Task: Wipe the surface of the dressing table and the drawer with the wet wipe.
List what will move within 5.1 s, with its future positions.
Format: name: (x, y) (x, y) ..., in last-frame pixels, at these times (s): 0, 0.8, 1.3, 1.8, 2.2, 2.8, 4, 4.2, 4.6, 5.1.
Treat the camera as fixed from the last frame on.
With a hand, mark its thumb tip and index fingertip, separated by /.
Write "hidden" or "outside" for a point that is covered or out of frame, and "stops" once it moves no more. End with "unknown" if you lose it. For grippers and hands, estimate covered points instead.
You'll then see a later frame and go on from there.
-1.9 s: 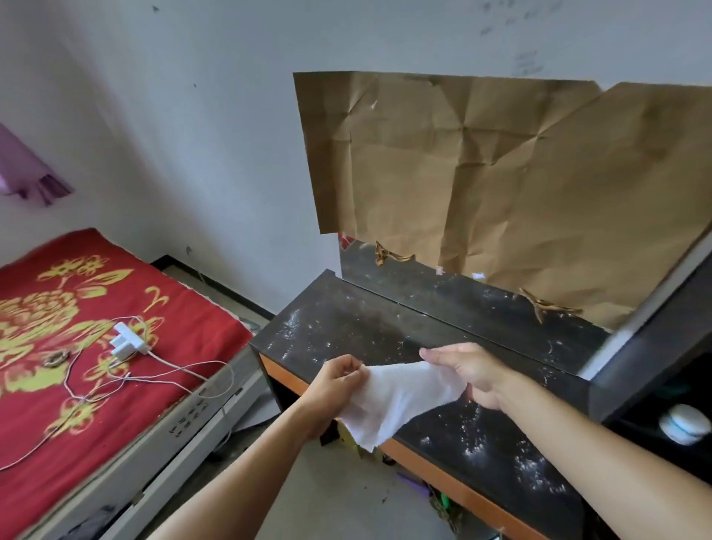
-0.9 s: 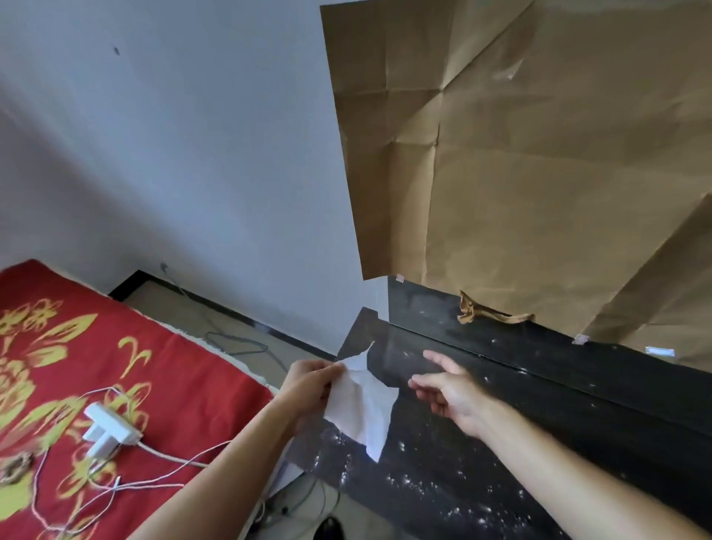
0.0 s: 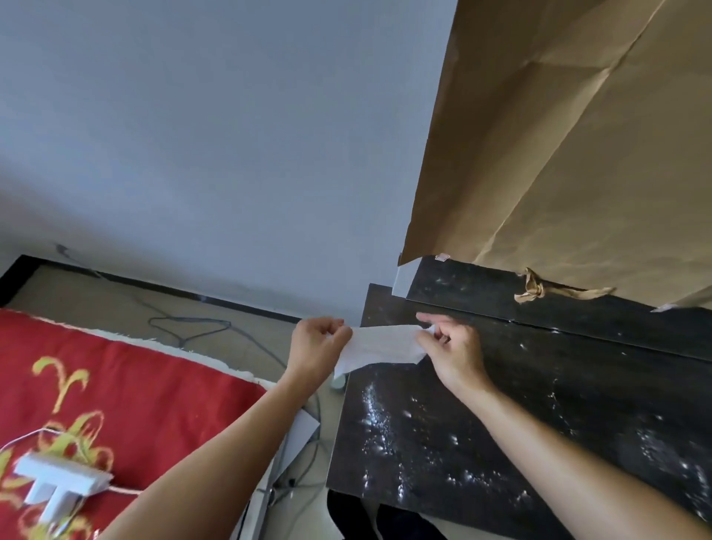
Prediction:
white wet wipe: (380, 346) (384, 324) (366, 297) (365, 309) (371, 310) (350, 397) (420, 302) (403, 302) (396, 366) (390, 417)
left hand: (343, 331)/(337, 349) (312, 405)/(313, 409) (322, 439)/(329, 460) (312, 442)/(321, 459) (312, 443)/(321, 458) (325, 469)/(336, 458) (333, 410)/(338, 420) stops
right hand: (416, 335)/(431, 353) (385, 330)/(384, 317) (370, 304)/(373, 293) (366, 312)/(367, 308) (375, 305)/(374, 303) (357, 395)/(353, 396) (432, 309)/(430, 296) (411, 307)/(412, 304) (408, 358)/(399, 360) (407, 411)/(399, 410)

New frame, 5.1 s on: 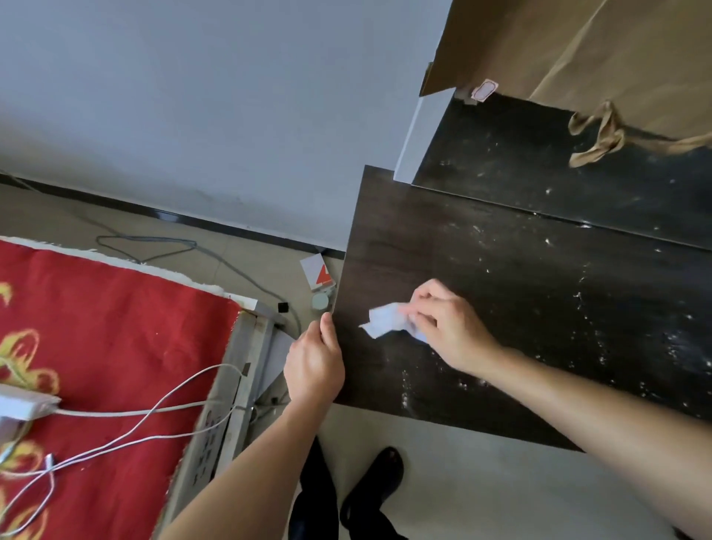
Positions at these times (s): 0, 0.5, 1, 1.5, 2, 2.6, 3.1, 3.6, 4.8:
white wet wipe: (393, 320) (383, 409) (404, 470) (470, 201) (453, 232) (474, 222) (472, 312) (461, 366) (462, 317)
left hand: (322, 313)/(330, 324) (320, 314)/(333, 335) (322, 314)/(327, 319) (321, 315)/(327, 329) (323, 314)/(329, 329) (322, 315)/(326, 330) (324, 316)/(325, 329) (323, 316)/(323, 329) (370, 330)/(341, 307)
right hand: (414, 313)/(403, 312) (401, 401)/(387, 398) (438, 470)/(418, 471) (487, 204)/(485, 204) (471, 233)/(460, 227) (498, 221)/(492, 219) (498, 314)/(475, 303) (492, 363)/(471, 358) (480, 322)/(473, 322)

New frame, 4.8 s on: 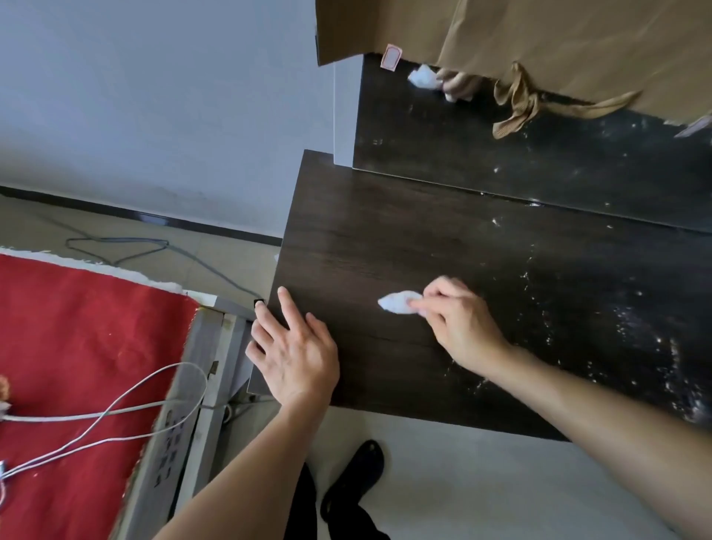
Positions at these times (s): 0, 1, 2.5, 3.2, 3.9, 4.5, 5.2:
white wet wipe: (403, 302) (428, 330) (487, 198) (457, 195) (465, 349) (494, 408) (494, 332)
left hand: (308, 320)/(279, 297) (306, 318)/(279, 296) (390, 340)/(365, 315) stops
right hand: (421, 306)/(415, 307) (452, 344)/(437, 333) (502, 222)/(490, 214) (487, 210)/(466, 197) (496, 347)/(475, 342) (526, 404)/(499, 399) (527, 358)/(504, 337)

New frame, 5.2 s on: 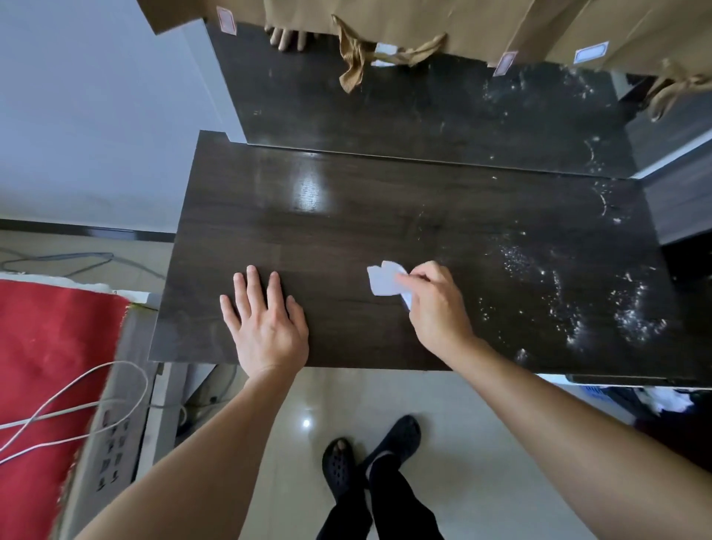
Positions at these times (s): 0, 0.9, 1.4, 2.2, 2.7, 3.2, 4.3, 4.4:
white wet wipe: (390, 281) (430, 172) (440, 181) (453, 399) (432, 395) (537, 198) (445, 229) (458, 313)
left hand: (286, 298)/(269, 278) (358, 314)/(344, 293) (358, 309)/(341, 291) (357, 314)/(343, 293) (356, 320)/(344, 294) (401, 320)/(384, 297) stops
right hand: (422, 301)/(399, 284) (453, 170)/(446, 161) (466, 187)/(451, 181) (492, 381)/(457, 383) (467, 379)/(438, 387) (567, 195)/(547, 187) (467, 231)/(455, 229) (473, 307)/(471, 309)

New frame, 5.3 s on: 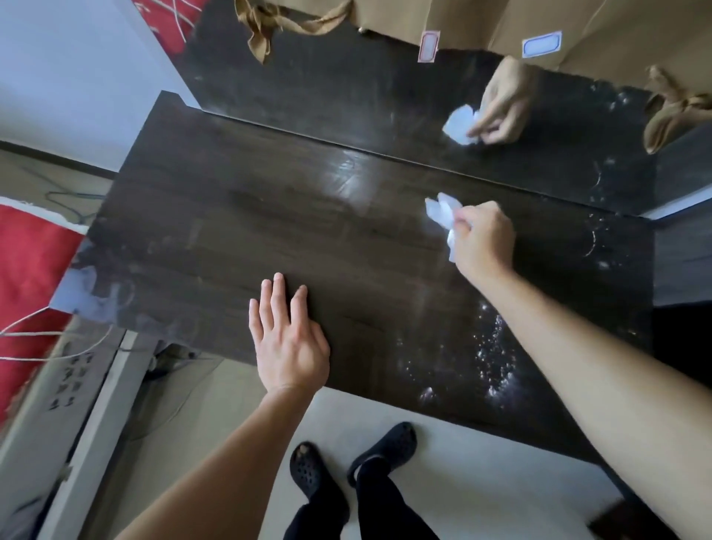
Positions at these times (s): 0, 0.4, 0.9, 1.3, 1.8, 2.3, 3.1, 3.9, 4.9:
white wet wipe: (445, 217) (435, 235) (416, 373) (417, 434) (372, 462) (573, 234) (477, 301) (479, 343) (502, 215)
left hand: (302, 320)/(297, 292) (302, 321)/(294, 291) (303, 321)/(296, 294) (302, 322)/(298, 294) (300, 324)/(299, 296) (349, 343)/(346, 312) stops
right hand: (462, 219)/(455, 226) (442, 227)/(438, 231) (433, 361)/(421, 361) (427, 419)/(413, 418) (397, 457)/(374, 453) (604, 235)/(592, 221) (509, 297)/(489, 295) (522, 360)/(489, 337) (527, 225)/(509, 214)

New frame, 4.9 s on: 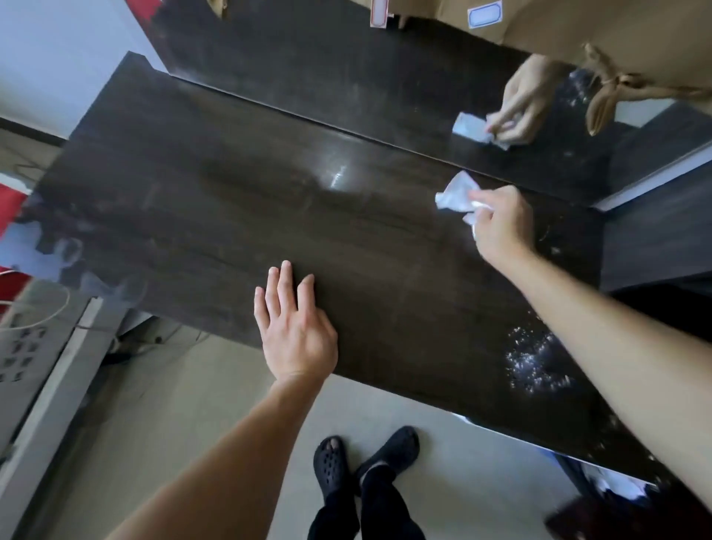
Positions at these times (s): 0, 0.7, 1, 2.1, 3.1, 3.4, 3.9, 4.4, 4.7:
white wet wipe: (462, 197) (440, 402) (575, 221) (480, 289) (466, 436) (471, 312) (577, 337) (573, 215) (573, 309)
left hand: (304, 309)/(302, 283) (307, 310)/(302, 286) (384, 326)/(380, 302) (386, 327)/(377, 301) (388, 330)/(380, 305) (387, 331)/(380, 306) (402, 335)/(398, 310) (412, 335)/(405, 305) (416, 334)/(406, 306)
right hand: (484, 207)/(469, 197) (465, 399)/(438, 392) (607, 229)/(587, 216) (499, 283)/(495, 288) (489, 435)/(466, 430) (494, 331)/(471, 314) (605, 344)/(580, 323) (574, 236)/(567, 231) (602, 334)/(577, 303)

